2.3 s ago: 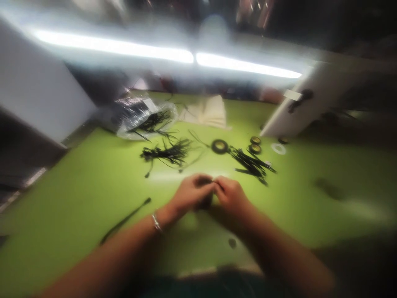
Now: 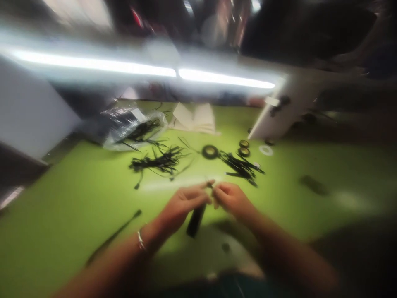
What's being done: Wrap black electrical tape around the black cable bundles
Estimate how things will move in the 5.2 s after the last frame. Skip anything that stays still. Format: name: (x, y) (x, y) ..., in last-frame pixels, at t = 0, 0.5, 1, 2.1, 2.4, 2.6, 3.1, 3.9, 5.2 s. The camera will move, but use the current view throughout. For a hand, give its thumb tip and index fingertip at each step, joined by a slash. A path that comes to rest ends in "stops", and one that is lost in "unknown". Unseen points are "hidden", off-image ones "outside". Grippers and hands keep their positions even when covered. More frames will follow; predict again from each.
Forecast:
black electrical tape roll: (195, 221) (200, 222) (202, 222) (204, 231) (205, 232) (193, 215) (184, 201) (169, 204) (176, 210)
thin black cable bundle: (211, 188) (211, 195) hidden (215, 216) (219, 210) (242, 173) hidden hidden hidden
left hand: (209, 197)/(212, 205) (211, 195)/(215, 190) (214, 202)/(220, 205) (214, 206)/(216, 212) (215, 205)/(217, 211) (202, 191)/(205, 191) (186, 177)/(185, 181) (179, 180)/(180, 184) (187, 187)/(186, 193)
right hand: (213, 189)/(217, 202) (212, 196)/(206, 194) (210, 191)/(210, 195) (217, 185)/(214, 195) (222, 183)/(223, 192) (238, 165)/(239, 172) (193, 178)/(191, 181) (195, 181)/(195, 185) (186, 186)/(188, 190)

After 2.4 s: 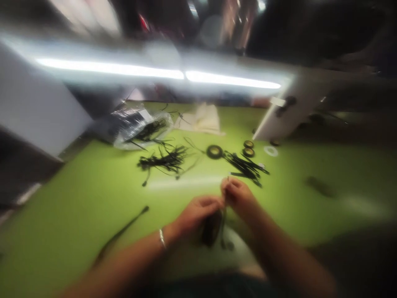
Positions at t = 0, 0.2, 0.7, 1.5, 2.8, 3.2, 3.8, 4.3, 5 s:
black electrical tape roll: (210, 229) (198, 213) (189, 198) (175, 201) (181, 207) (185, 208) (185, 208) (183, 207) (182, 208)
thin black cable bundle: (224, 209) (246, 172) hidden hidden hidden hidden hidden hidden hidden
left hand: (219, 203)/(221, 209) (207, 189)/(209, 190) (191, 176)/(191, 180) (184, 178)/(185, 183) (193, 185)/(191, 191) (196, 189)/(196, 192) (193, 186)/(194, 189) (192, 186)/(193, 186) (193, 187)/(194, 185)
right hand: (227, 182)/(228, 191) (243, 165)/(243, 171) (198, 177)/(196, 180) (199, 179)/(200, 183) (191, 184)/(193, 188) (194, 184)/(198, 189) (200, 177)/(198, 182) (194, 188)/(197, 201) (195, 189)/(202, 200)

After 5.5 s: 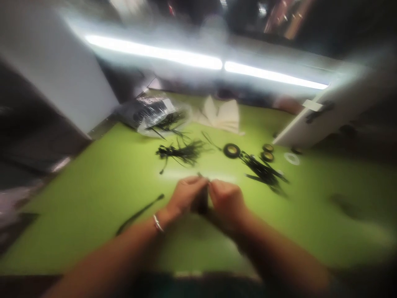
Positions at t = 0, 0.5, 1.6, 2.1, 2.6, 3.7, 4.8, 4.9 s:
thin black cable bundle: (210, 184) (211, 182) (213, 181) (240, 168) (208, 183) (205, 180) stops
right hand: (211, 186)/(213, 197) (210, 182)/(208, 187) (213, 179)/(215, 190) (235, 166)/(233, 168) (211, 183)/(211, 183) (212, 181)/(214, 186) stops

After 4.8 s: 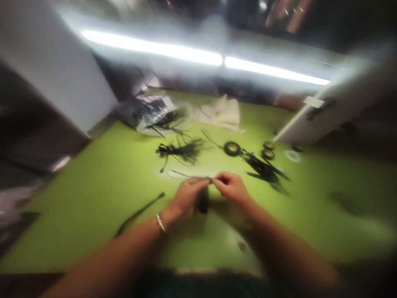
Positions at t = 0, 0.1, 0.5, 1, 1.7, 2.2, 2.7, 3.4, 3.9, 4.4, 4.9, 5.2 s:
black electrical tape roll: (203, 200) (203, 200) (206, 200) (206, 198) (211, 197) (209, 197) (209, 198) (209, 196) (206, 197) (203, 198) (205, 196) (207, 195)
right hand: (213, 181)/(213, 184) (215, 181)/(213, 184) (214, 184)/(214, 187) (213, 175)/(213, 183) (217, 181)/(211, 181) (216, 182)/(210, 183) (217, 180)/(215, 186) (214, 178)/(216, 189) (215, 179)/(216, 185) (217, 181)/(214, 185) (213, 183)/(215, 188) (217, 183)/(221, 191)

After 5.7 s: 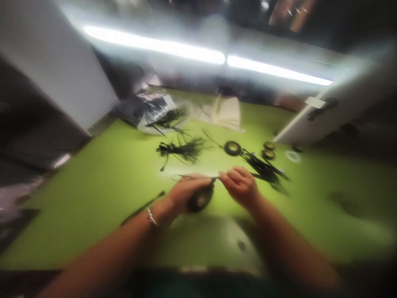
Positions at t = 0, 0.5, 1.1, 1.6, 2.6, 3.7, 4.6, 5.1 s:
right hand: (223, 179)/(215, 176) (218, 181)/(213, 178) (216, 181)/(219, 190) (220, 178)/(214, 174) (218, 180)/(215, 184) (215, 185)/(213, 189) (222, 177)/(217, 179) (214, 182)/(212, 184)

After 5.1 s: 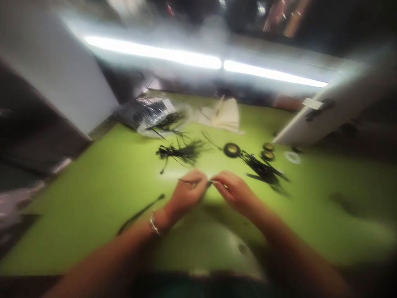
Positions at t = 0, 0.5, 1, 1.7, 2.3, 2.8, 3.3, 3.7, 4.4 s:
right hand: (213, 185)/(212, 187) (216, 183)/(216, 189) (219, 182)/(215, 187) (219, 184)/(211, 180) (214, 188)/(218, 200) (216, 182)/(216, 187) (218, 181)/(215, 180) (213, 187)/(211, 190) (221, 180)/(217, 181)

